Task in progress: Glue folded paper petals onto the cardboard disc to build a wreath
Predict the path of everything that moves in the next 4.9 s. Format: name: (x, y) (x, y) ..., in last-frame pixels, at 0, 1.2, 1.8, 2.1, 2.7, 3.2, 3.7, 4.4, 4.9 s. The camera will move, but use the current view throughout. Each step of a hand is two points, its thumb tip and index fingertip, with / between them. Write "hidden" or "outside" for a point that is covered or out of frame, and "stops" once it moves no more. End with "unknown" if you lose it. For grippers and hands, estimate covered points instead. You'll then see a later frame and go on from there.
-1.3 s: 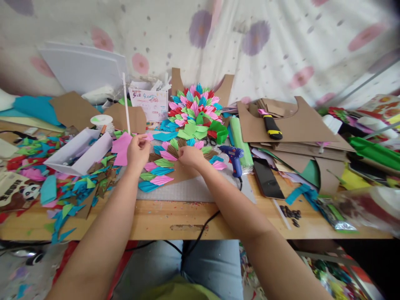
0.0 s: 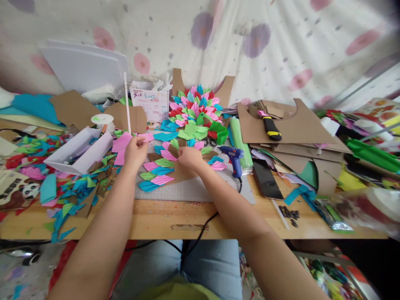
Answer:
blue hot glue gun: (234, 156) (234, 156) (234, 157) (234, 154) (202, 146) (200, 150) (197, 153) stops
left hand: (147, 143)/(146, 140) (177, 159)/(178, 160) (163, 148)/(164, 149) stops
right hand: (180, 159)/(179, 158) (183, 160)/(183, 161) (232, 152)/(241, 153) (228, 158)/(233, 161) (196, 152)/(199, 154) (197, 158)/(199, 158) (190, 160)/(196, 161) stops

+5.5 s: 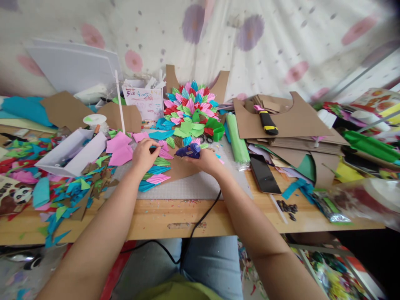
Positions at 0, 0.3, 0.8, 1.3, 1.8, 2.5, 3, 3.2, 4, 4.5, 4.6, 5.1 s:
blue hot glue gun: (192, 152) (192, 152) (216, 140) (231, 149) (232, 153) stops
brown paper petal: hidden hidden hidden hidden hidden (170, 153) (169, 149) (170, 150) (166, 145) (168, 144) (168, 144) (169, 148)
left hand: (159, 147)/(159, 148) (159, 147)/(159, 148) (158, 147)/(159, 148) (159, 148)/(160, 149) (168, 152)/(170, 153) (168, 153)/(171, 156) (161, 144)/(161, 141) (162, 147)/(165, 146) (159, 144)/(153, 140) (162, 146)/(155, 141) (162, 146)/(155, 141) (159, 145)/(153, 141)
right hand: (184, 158)/(191, 159) (185, 158)/(192, 158) (204, 145)/(210, 150) (224, 154)/(228, 154) (186, 156)/(186, 155) (173, 155)/(173, 155) (179, 151)/(178, 153) (178, 153)/(177, 154) (174, 152)/(175, 154) (178, 150)/(178, 150) (178, 150)/(178, 150) (179, 154)/(178, 156)

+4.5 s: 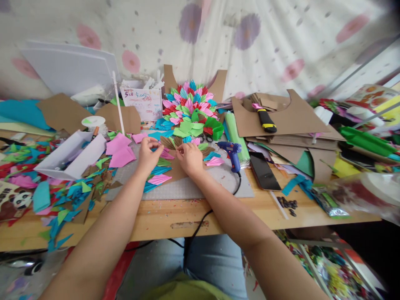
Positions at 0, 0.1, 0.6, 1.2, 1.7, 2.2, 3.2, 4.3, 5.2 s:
left hand: (163, 146)/(155, 141) (162, 147)/(155, 142) (159, 145)/(153, 142) (158, 146)/(154, 142) (158, 145)/(153, 142) (163, 154)/(170, 148) (162, 155)/(169, 148) (150, 148)/(153, 141) (148, 145)/(151, 140)

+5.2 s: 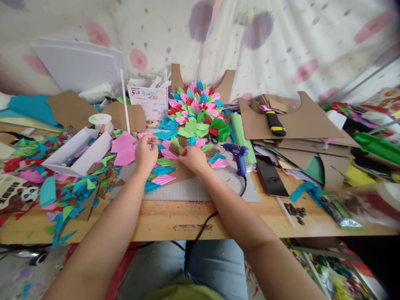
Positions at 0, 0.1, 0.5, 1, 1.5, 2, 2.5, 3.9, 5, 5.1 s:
blue paper petal: hidden hidden hidden hidden hidden hidden hidden hidden (155, 121) (161, 136)
left hand: (153, 144)/(156, 139) (153, 145)/(156, 139) (153, 145)/(156, 140) (154, 145)/(157, 140) (156, 148)/(158, 142) (152, 143)/(151, 141) (162, 147)/(156, 147) (142, 152)/(139, 153) (151, 126)/(151, 127) (163, 137)/(164, 138)
right hand: (181, 157)/(181, 157) (181, 157)/(181, 158) (182, 158)/(182, 158) (182, 158)/(181, 158) (188, 152)/(190, 154) (190, 155)/(193, 155) (190, 149)/(195, 154) (198, 156)/(201, 154) (199, 152)/(198, 149) (199, 151)/(197, 147)

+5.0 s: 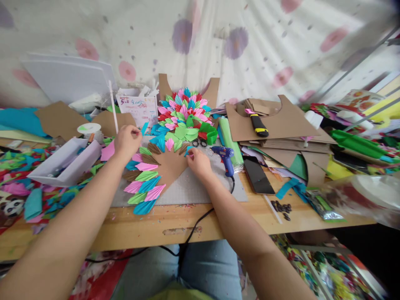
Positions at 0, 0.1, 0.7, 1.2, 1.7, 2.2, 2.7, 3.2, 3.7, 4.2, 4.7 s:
blue paper petal: (144, 128) (150, 142) (169, 161) (173, 161) (173, 161) (174, 162) stops
left hand: (140, 134)/(140, 134) (152, 144)/(153, 144) (162, 163)/(164, 162) (168, 166)/(170, 167) stops
right hand: (189, 156)/(187, 153) (188, 155)/(187, 152) (178, 161)/(176, 161) (178, 165)/(176, 167) (179, 164)/(177, 165) stops

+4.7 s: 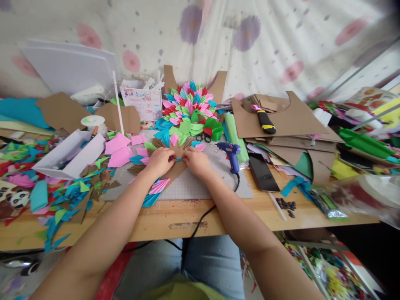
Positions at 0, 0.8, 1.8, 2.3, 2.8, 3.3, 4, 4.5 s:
blue paper petal: (178, 160) (172, 156) (171, 155) (171, 154) (171, 156) (171, 157) (172, 155) (168, 155)
left hand: (174, 160)/(175, 160) (175, 157)/(177, 155) (165, 155)/(164, 156) (174, 156)/(176, 149) (174, 156)/(173, 158) (170, 156)/(166, 158) (168, 154)/(160, 156) (163, 147)/(157, 151)

